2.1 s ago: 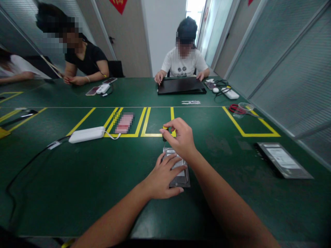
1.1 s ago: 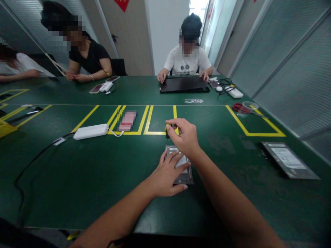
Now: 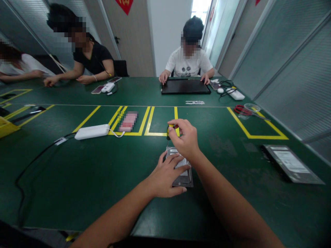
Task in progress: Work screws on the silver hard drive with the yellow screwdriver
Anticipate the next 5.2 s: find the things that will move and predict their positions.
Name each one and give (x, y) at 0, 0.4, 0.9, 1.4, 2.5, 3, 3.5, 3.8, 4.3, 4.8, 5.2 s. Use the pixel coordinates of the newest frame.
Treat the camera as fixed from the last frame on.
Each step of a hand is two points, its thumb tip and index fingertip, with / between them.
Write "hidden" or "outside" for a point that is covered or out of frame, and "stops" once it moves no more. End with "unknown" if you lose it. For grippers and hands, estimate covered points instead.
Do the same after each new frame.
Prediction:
right hand: (171, 128)/(168, 125) (168, 129)/(167, 125) (168, 128)/(167, 126) (167, 129)/(167, 127) (169, 129)/(166, 124) (171, 129)/(167, 124) (171, 129)/(167, 123) (166, 130)/(168, 126) (166, 129)/(165, 124) (165, 130)/(167, 125) (164, 131)/(165, 125)

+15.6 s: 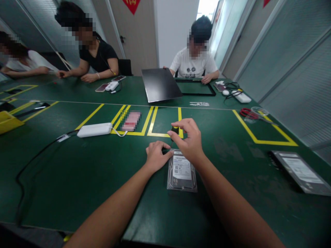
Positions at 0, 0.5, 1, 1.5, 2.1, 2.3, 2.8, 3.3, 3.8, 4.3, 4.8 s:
right hand: (171, 131)/(172, 126) (172, 130)/(173, 126) (173, 130)/(171, 126) (175, 130)/(172, 126) (173, 130)/(172, 126) (173, 130)/(171, 125) (174, 129)/(172, 125) (175, 129)/(170, 124) (176, 129)/(170, 123) stops

